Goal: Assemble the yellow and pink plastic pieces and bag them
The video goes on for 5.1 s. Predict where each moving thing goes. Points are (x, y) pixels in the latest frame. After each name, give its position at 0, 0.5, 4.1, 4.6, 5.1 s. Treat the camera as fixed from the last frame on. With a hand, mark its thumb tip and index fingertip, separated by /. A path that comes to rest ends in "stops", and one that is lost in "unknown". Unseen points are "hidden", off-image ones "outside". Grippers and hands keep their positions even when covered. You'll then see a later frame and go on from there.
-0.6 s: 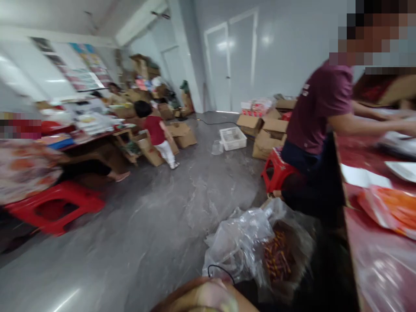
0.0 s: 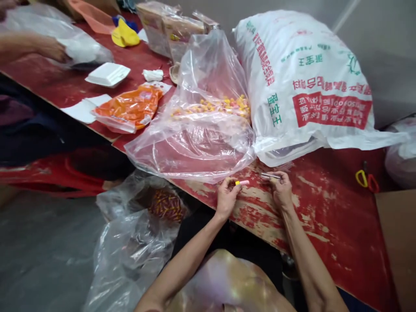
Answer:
yellow and pink plastic piece: (240, 183) (257, 196) hidden hidden hidden
clear plastic tube: (270, 177) (265, 200) hidden hidden hidden
yellow and pink plastic piece: hidden hidden hidden (249, 201) (261, 208)
left hand: (240, 184)/(237, 182) (255, 196)/(257, 193) (204, 129)/(205, 128) (254, 204)/(254, 197) (256, 219)/(265, 213)
right hand: (271, 177)/(275, 174) (260, 201)/(257, 195) unknown

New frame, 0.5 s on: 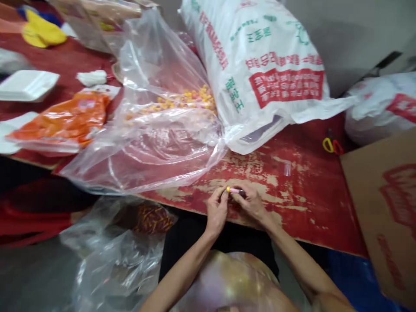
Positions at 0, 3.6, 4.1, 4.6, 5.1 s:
yellow and pink plastic piece: hidden hidden (221, 198) (236, 202) (248, 194)
clear plastic tube: hidden hidden hidden (242, 204) (229, 204)
left hand: (228, 191)/(230, 186) (159, 131)/(159, 130) (226, 200)/(226, 192) (233, 214)/(241, 205) (227, 197)/(231, 187)

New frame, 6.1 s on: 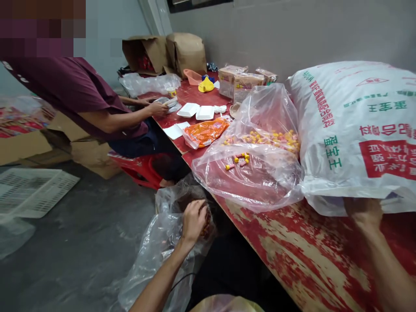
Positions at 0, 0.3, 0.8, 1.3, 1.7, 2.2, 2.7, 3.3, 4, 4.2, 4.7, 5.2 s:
yellow and pink plastic piece: (229, 166) (232, 165) (283, 223) (293, 245) (311, 264) hidden hidden hidden hidden hidden hidden hidden
clear plastic tube: hidden hidden (306, 229) (303, 255) (298, 256) (293, 257) hidden hidden hidden hidden hidden hidden
yellow and pink plastic piece: hidden hidden hidden hidden hidden hidden (237, 160) (235, 159) (294, 243) (295, 250) (312, 262) (260, 239)
clear plastic tube: hidden hidden hidden hidden hidden hidden hidden hidden (303, 248) (302, 256) (284, 249) (268, 243)
left hand: (205, 206)/(208, 201) (230, 168)/(231, 168) (283, 223)/(283, 221) (289, 249)/(296, 241) (295, 254)/(305, 245) (286, 246)/(295, 249) (213, 202)/(215, 200) (234, 162)/(233, 161) (285, 243)/(297, 233) (284, 256)/(299, 241) (284, 243)/(295, 237) (259, 239)/(261, 232)
right hand: (344, 194)/(349, 191) (345, 201)/(351, 200) (314, 235)/(314, 227) (300, 254)/(294, 244) (319, 277)/(312, 268) (292, 259)/(286, 250) (331, 196)/(334, 199) (325, 217)/(338, 212) (298, 248)/(294, 239) (300, 256)/(292, 244) (319, 269)/(315, 268) (296, 245)/(290, 231)

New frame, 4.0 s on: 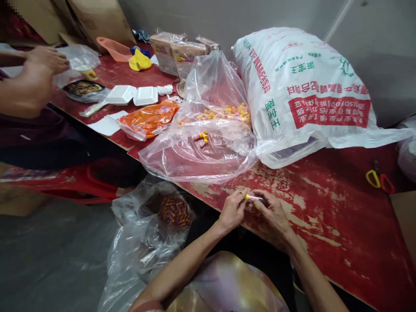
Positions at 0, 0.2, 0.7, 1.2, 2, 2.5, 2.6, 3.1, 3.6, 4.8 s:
yellow and pink plastic piece: (250, 198) (252, 203) (269, 208) (222, 206) hidden hidden hidden hidden hidden hidden
clear plastic tube: (258, 199) (258, 206) (245, 206) (232, 207) hidden hidden hidden hidden hidden hidden
yellow and pink plastic piece: hidden hidden hidden hidden hidden hidden hidden (225, 172) (240, 190) hidden
clear plastic tube: hidden hidden hidden hidden (279, 164) (250, 181) (250, 182) (243, 181) (248, 194) hidden
left hand: (245, 201)/(253, 190) (247, 212)/(257, 196) (246, 202)/(253, 194) (223, 207)/(226, 200) (205, 140)/(209, 140) (206, 153)/(209, 150) (205, 153)/(207, 149) (229, 172)/(224, 169) (239, 189)/(243, 187) (237, 207)/(246, 197)
right hand: (254, 201)/(252, 195) (256, 206)/(251, 200) (274, 210)/(272, 211) (253, 199)/(248, 191) (270, 165)/(275, 161) (255, 180)/(257, 179) (255, 182)/(256, 179) (244, 182)/(243, 177) (246, 195)/(247, 190) (246, 199)/(239, 200)

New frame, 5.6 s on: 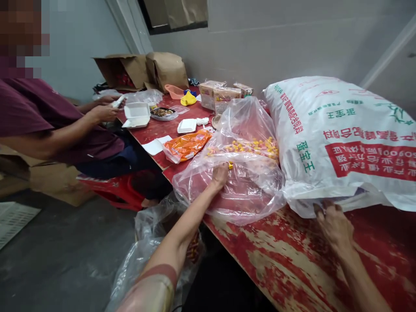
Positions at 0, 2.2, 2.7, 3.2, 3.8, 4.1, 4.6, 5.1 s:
yellow and pink plastic piece: (231, 166) (231, 166) (231, 166) (226, 167) (267, 232) (283, 250) (288, 263) hidden
clear plastic tube: hidden hidden hidden hidden (312, 230) (308, 253) (298, 273) hidden

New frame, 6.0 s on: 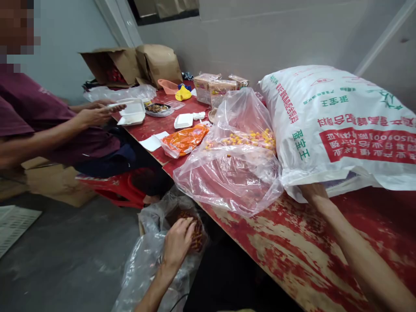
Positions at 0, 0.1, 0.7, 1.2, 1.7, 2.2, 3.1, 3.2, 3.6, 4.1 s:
yellow and pink plastic piece: hidden hidden hidden (267, 214) (283, 244) hidden hidden hidden hidden hidden
clear plastic tube: hidden hidden hidden (282, 219) (292, 251) hidden hidden hidden hidden hidden
left hand: (195, 221)/(197, 220) (207, 199)/(210, 199) (227, 152)/(227, 151) (263, 215)/(269, 208) (277, 252)/(287, 236) (265, 236)/(277, 227) (189, 224)/(191, 225) (201, 195)/(204, 195) (212, 150)/(209, 149) (228, 167)/(225, 168)
right hand: (304, 186)/(296, 179) (300, 183)/(293, 176) (306, 186)/(303, 185) (293, 221)/(288, 214) (290, 250)/(285, 243) (298, 258)/(295, 260) (318, 183)/(319, 181) (315, 181)/(317, 179) (310, 198)/(316, 198) (296, 219)/(299, 213)

